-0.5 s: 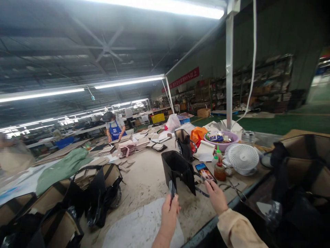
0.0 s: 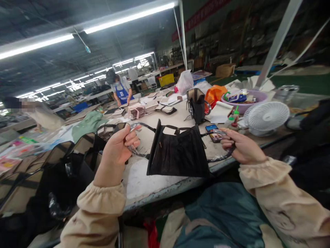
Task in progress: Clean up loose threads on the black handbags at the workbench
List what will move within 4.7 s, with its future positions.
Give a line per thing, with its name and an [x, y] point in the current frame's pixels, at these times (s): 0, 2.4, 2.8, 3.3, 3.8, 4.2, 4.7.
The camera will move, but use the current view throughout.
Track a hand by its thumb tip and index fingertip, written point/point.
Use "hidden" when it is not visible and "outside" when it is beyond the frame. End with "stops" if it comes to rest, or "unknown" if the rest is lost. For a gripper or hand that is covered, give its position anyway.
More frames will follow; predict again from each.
black handbag with wrapped handles: [178, 152] [166, 169] [168, 169] [169, 168] [168, 165] [168, 165] [170, 157]
left hand: [129, 125]/[138, 127] [138, 180]/[142, 176] [157, 150]/[161, 142] [159, 149]/[163, 146] [160, 146]/[161, 149] [158, 149]/[158, 151] [158, 150]/[158, 152]
right hand: [224, 131]/[220, 131] [179, 160]/[176, 155] [179, 159]/[175, 152] [179, 158]/[175, 151] [182, 152]/[177, 148] [180, 145]/[174, 138] [181, 146]/[175, 139]

